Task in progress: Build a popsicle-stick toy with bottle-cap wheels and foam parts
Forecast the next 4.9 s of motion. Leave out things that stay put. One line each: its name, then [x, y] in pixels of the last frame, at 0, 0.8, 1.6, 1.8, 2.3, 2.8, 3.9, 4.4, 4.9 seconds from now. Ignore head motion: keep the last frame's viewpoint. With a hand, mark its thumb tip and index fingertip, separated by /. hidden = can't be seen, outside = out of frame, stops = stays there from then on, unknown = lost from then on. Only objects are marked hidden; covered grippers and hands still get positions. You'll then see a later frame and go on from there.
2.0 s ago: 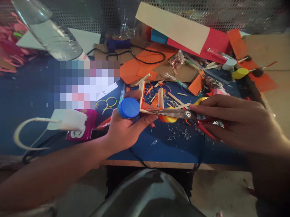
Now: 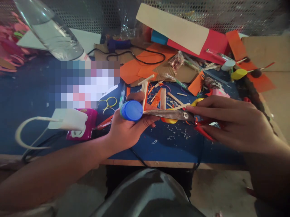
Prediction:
popsicle-stick toy with bottle-cap wheels: [150, 108] [150, 108] [151, 108] [151, 109] [150, 109] [148, 105] [147, 111] [150, 111] [155, 115]
scissors with red and yellow handles: [186, 116] [187, 115] [186, 115] [186, 115] [197, 102] [187, 94] [186, 103] [196, 103] [210, 104]
left hand: [160, 116]/[157, 118] [160, 116]/[156, 115] [161, 117]/[155, 114] [160, 118]/[157, 117] [159, 116]/[161, 114] [159, 111]/[156, 113] [157, 116]/[147, 110] [162, 119]/[155, 108] [156, 111]/[151, 97]
right hand: [197, 122]/[185, 107] [198, 121]/[186, 107] [198, 121]/[186, 107] [198, 121]/[185, 108] [202, 114]/[196, 97] [197, 102]/[194, 90] [196, 100]/[191, 95] [164, 125]/[165, 115] [161, 127]/[162, 124]

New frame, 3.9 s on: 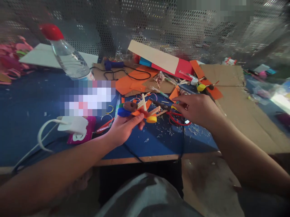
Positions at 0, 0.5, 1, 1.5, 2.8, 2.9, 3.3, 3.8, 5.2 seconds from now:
popsicle-stick toy with bottle-cap wheels: [140, 112] [142, 113] [146, 116] [147, 125] [149, 117] [149, 117] [150, 118] [148, 118] [145, 118]
left hand: [147, 114]/[140, 113] [151, 117]/[146, 111] [146, 114]/[142, 104] [148, 116]/[150, 111] [147, 116]/[147, 118] [147, 116]/[147, 118] [151, 119]/[148, 119] [146, 112]/[145, 115] [140, 121]/[143, 101]
right hand: [174, 106]/[171, 102] [152, 121]/[153, 114] [151, 124]/[152, 122] [149, 137]/[151, 133] [155, 115]/[153, 112] [155, 115]/[152, 112] [155, 113]/[152, 111] [153, 113]/[151, 111] [160, 99]/[155, 99]

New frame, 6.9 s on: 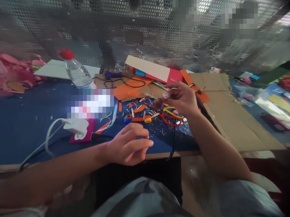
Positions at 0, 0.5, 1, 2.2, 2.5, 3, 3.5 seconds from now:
clear plastic bag of brown clay: [161, 101] [153, 117] [168, 127] [138, 125] [138, 122] stops
left hand: [144, 147]/[151, 146] [159, 126]/[153, 120] [171, 132]/[164, 133] [149, 129]/[142, 136] [148, 128]/[142, 132] [146, 131]/[140, 132] [146, 128]/[138, 133]
right hand: [160, 101]/[164, 88] [154, 123]/[150, 102] [173, 127]/[163, 122] [149, 132]/[147, 128] [149, 132]/[145, 125] [148, 132]/[148, 129] [151, 130]/[149, 132]

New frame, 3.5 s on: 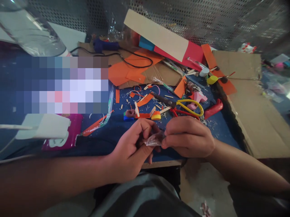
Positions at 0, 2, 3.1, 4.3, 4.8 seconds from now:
clear plastic bag of brown clay: [154, 140] [162, 148] [158, 146] stops
left hand: [158, 139]/[145, 143] [166, 158]/[159, 146] [156, 140]/[150, 147] [157, 144]/[150, 150] [158, 145]/[149, 149]
right hand: [166, 141]/[162, 143] [164, 147]/[163, 143] [164, 151]/[166, 144] [162, 139]/[160, 135] [162, 141]/[158, 135]

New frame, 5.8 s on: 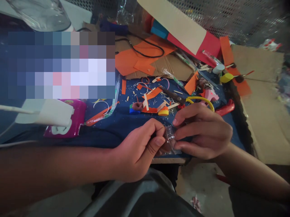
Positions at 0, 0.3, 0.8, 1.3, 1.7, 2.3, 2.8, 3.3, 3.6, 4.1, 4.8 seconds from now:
clear plastic bag of brown clay: [168, 141] [167, 141] [161, 139] [163, 145] [162, 138] [160, 136] [163, 138] [163, 141] [164, 144] [167, 139] [178, 138]
left hand: [171, 145]/[159, 147] [172, 143]/[160, 144] [163, 155]/[161, 134] [157, 154]/[166, 133] [159, 152]/[165, 130] [159, 151]/[166, 132] [157, 153]/[168, 141] [182, 165]/[170, 139] [187, 170]/[169, 141] [178, 160]/[167, 142] [176, 137]/[170, 141]
right hand: [174, 146]/[174, 139] [171, 147]/[165, 139] [172, 143]/[168, 134] [166, 152]/[160, 142] [172, 147]/[162, 133] [173, 147]/[172, 146] [178, 147]/[174, 149] [183, 150]/[173, 153] [176, 154]/[175, 159] [177, 153]/[180, 152] [194, 154]/[187, 149]

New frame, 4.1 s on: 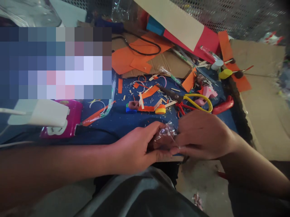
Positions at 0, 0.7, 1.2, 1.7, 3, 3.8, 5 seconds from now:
clear plastic bag of brown clay: [164, 137] [173, 136] [170, 140] [170, 136] [178, 131] [164, 128] [168, 132]
left hand: [174, 158]/[164, 141] [172, 135]/[166, 139] [169, 135]/[159, 144] [163, 131]/[157, 136] [164, 121]/[152, 136] [172, 131]/[166, 127] [177, 142]/[171, 130]
right hand: [173, 152]/[176, 150] [188, 152]/[182, 147] [183, 136]/[177, 137] [174, 142]/[169, 131] [195, 137]/[185, 123] [173, 136]/[166, 124] [177, 136]/[174, 128]

